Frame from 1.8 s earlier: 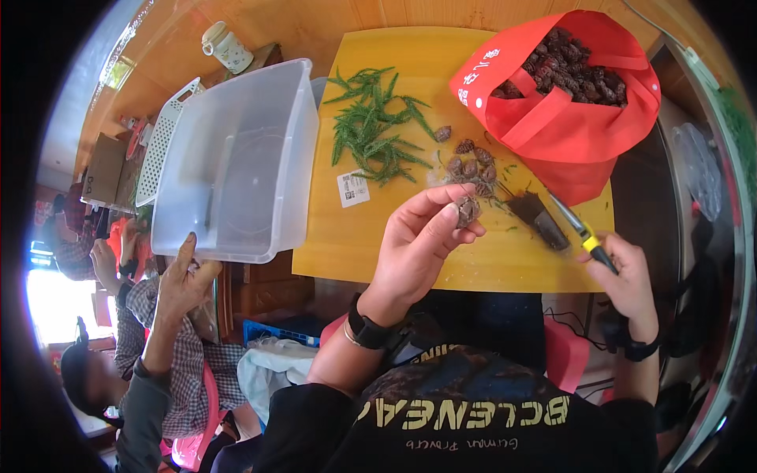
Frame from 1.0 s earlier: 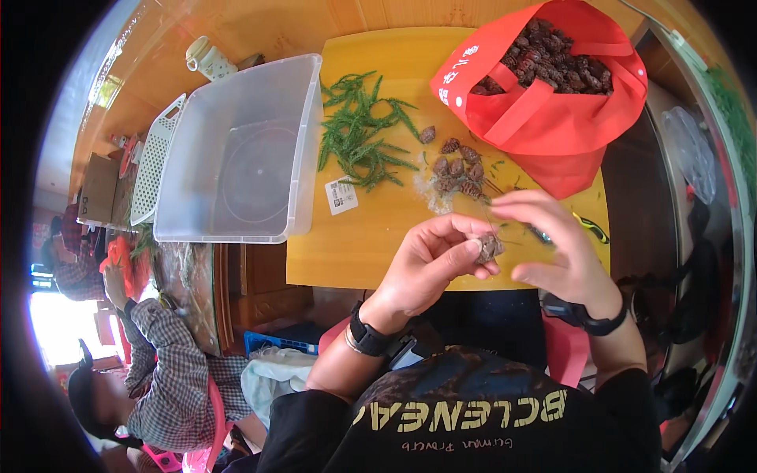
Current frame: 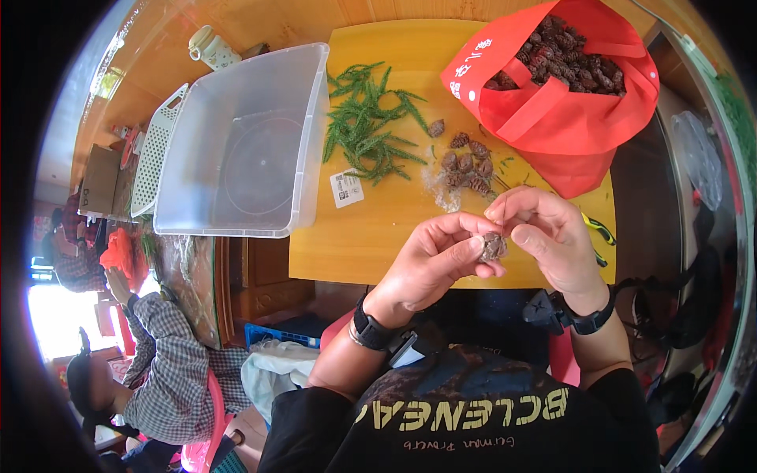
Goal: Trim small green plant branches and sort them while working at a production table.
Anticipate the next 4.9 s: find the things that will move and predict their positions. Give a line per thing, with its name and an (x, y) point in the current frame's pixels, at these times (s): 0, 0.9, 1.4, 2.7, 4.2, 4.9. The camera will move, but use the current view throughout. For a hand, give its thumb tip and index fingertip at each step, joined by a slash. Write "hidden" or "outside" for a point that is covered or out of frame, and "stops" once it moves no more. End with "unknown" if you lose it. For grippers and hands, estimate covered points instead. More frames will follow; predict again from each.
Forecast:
small pine cone on wire: (492, 246) (489, 240) (492, 244) (508, 222) (532, 225) (528, 236)
green fir sprig: (383, 155) (383, 155) (383, 155) (383, 155) (443, 211) (461, 220)
left hand: (474, 241)/(494, 229) (483, 257)/(480, 234) (485, 259)/(478, 247) (425, 192)/(415, 174) (415, 212)/(426, 195) (456, 244)/(448, 216)
right hand: (517, 231)/(502, 218) (510, 252)/(521, 253) (512, 258)/(524, 264) (520, 210)/(513, 207) (516, 220)/(521, 216) (495, 226)/(518, 232)

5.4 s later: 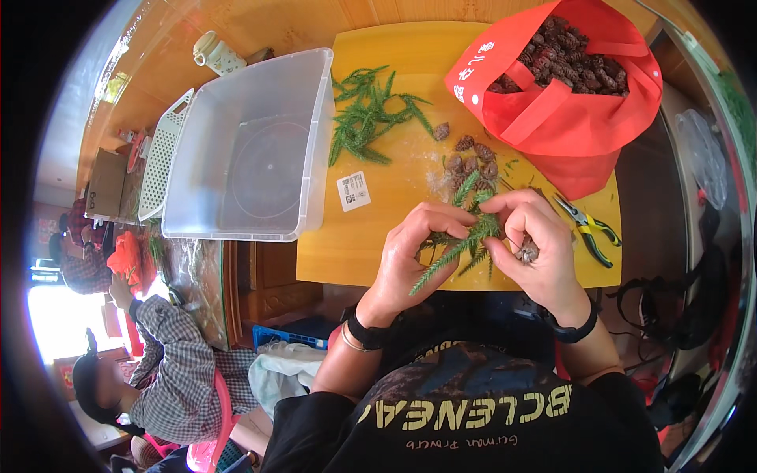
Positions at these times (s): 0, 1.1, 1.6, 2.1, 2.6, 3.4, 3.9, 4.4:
small pine cone on wire: (526, 251) (532, 260) (535, 253) (543, 239) (540, 237) (523, 250) stops
green fir sprig: (468, 233) (468, 241) (471, 235) (485, 237) (478, 229) (469, 220) (467, 228) (463, 256)
left hand: (455, 247)/(456, 236) (460, 253)/(461, 229) (463, 248)/(446, 226) (459, 247)/(452, 219) (459, 241)/(447, 211) (462, 243)/(453, 218) (447, 226)/(443, 202) (450, 232)/(457, 216)
right hand: (491, 242)/(522, 244) (494, 252)/(528, 253) (498, 245)/(532, 248) (510, 234)/(532, 237) (507, 227)/(523, 236) (487, 243)/(515, 244) (484, 251)/(516, 244) (485, 265)/(514, 251)

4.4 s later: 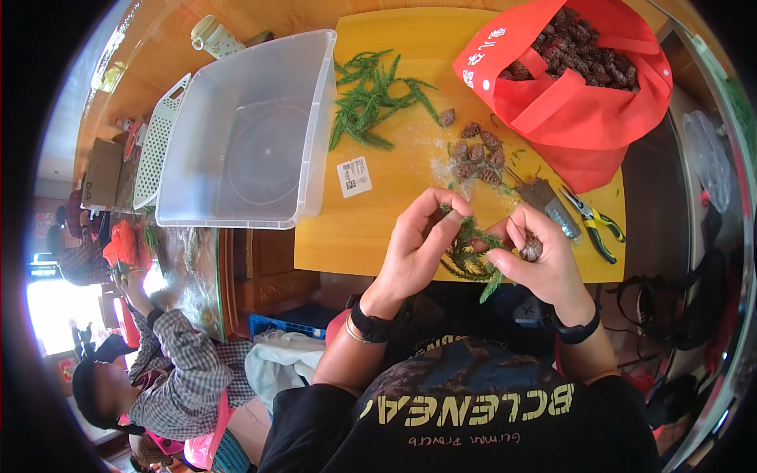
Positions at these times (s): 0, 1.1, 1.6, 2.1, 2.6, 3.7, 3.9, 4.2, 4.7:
small pine cone on wire: (531, 250) (538, 253) (584, 246) hidden hidden (494, 246) (487, 247) (488, 249) (483, 240)
green fir sprig: (472, 248) (485, 274) (480, 226) (474, 215) (477, 213) (469, 229) (468, 231) (469, 235) (468, 239)
left hand: (457, 223)/(465, 206) (487, 272)/(481, 257) (463, 229)/(460, 212) (460, 227)/(453, 215) (450, 214)/(442, 200) (450, 239)/(440, 225) (452, 241)/(440, 231) (452, 243)/(438, 236) (466, 248)/(451, 234)
right hand: (493, 258)/(523, 245) (500, 259)/(529, 252) (550, 245)/(568, 232) (511, 245)/(502, 249) (472, 278)/(478, 273) (492, 252)/(500, 234) (486, 257)/(496, 238) (486, 256)/(493, 237) (484, 255)/(494, 200)

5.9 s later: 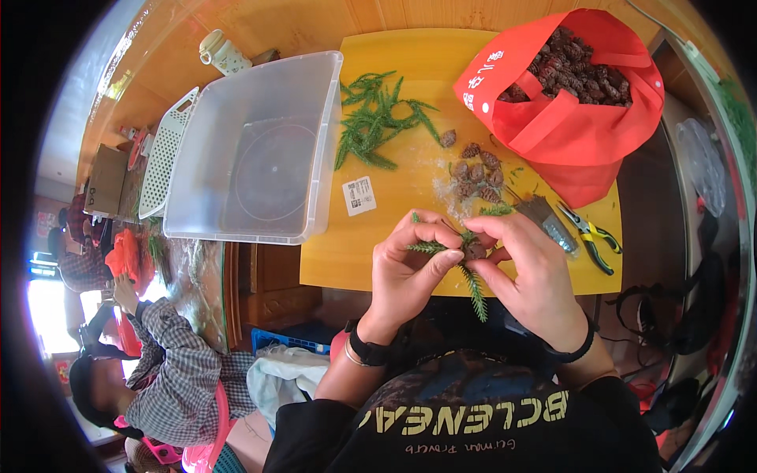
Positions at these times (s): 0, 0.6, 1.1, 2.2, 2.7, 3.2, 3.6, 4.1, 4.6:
yellow and black pliers: (587, 231) (587, 231) (587, 231) (587, 231) (587, 231) (587, 231) (587, 231) (584, 228) (603, 236)
small pine cone on wire: (475, 251) (474, 247) hidden hidden hidden hidden hidden (482, 281) (479, 291)
green fir sprig: (465, 252) (460, 255) (476, 274) (493, 274) (485, 256) (482, 263) (482, 263) (491, 284) (490, 292)
left hand: (461, 256)/(454, 243) (468, 260)/(452, 242) (473, 276)/(462, 266) (476, 266)/(468, 266) (481, 264)/(470, 267) (477, 261)/(471, 258) (481, 263)/(472, 256) (476, 278)/(458, 250) (475, 280)/(459, 249)
right hand: (481, 261)/(472, 223) (483, 263)/(475, 223) (488, 255)/(477, 226) (488, 260)/(498, 251) (487, 261)/(506, 261) (488, 254)/(503, 253) (489, 272)/(497, 259) (590, 248)/(596, 229) (609, 255)/(615, 249)

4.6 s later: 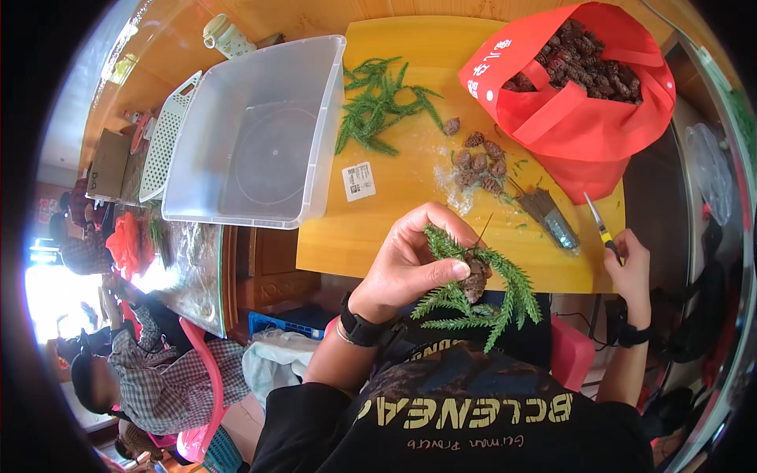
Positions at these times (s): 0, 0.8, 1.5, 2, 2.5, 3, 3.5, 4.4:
yellow and black pliers: (604, 234) (544, 276) (541, 275) (535, 279) (538, 271) (540, 247) (577, 223) (547, 191)
small pine cone on wire: (473, 281) (465, 315) (462, 320) (462, 318) (480, 298) hidden hidden (482, 305)
green fir sprig: (485, 284) (472, 324) (467, 324) (466, 324) (482, 305) (497, 241) (477, 249) (488, 314)
left hand: (469, 270)/(455, 237) (463, 301)/(456, 268) (467, 307)/(461, 277) (465, 306)/(461, 276) (480, 291)/(464, 262) (473, 250)/(482, 244) (456, 246)/(447, 236) (476, 298)/(473, 269)
right hand: (609, 254)/(616, 248) (562, 298)/(578, 276) (563, 286)/(579, 273) (557, 292)/(572, 280) (556, 295)/(573, 283) (557, 278)/(573, 266) (580, 252)/(591, 247) (507, 291)/(506, 254)

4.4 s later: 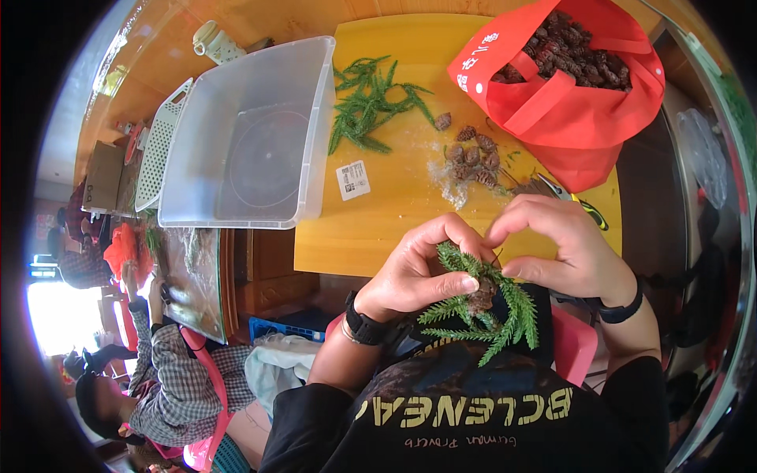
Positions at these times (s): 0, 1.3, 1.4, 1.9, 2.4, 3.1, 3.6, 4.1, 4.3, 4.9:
green fir sprig: (486, 303) (490, 302) (485, 305) (483, 299) (495, 288) (490, 296) (484, 307) (493, 291) (482, 301) (488, 288)
left hand: (474, 287)/(469, 259) (481, 286)/(473, 258) (481, 290)/(475, 261) (480, 294)/(476, 263) (491, 282)/(476, 256) (488, 281)/(485, 253) (479, 289)/(478, 259) (489, 279)/(479, 257) (482, 287)/(473, 258) (488, 273)/(476, 249)
right hand: (504, 279)/(502, 242) (509, 260)/(506, 241) (505, 266)/(504, 246) (505, 280)/(511, 257) (519, 259)/(519, 234) (515, 260)/(524, 245) (519, 267)/(517, 253) (523, 256)/(524, 227) (522, 266)/(517, 241) (524, 261)/(528, 229)

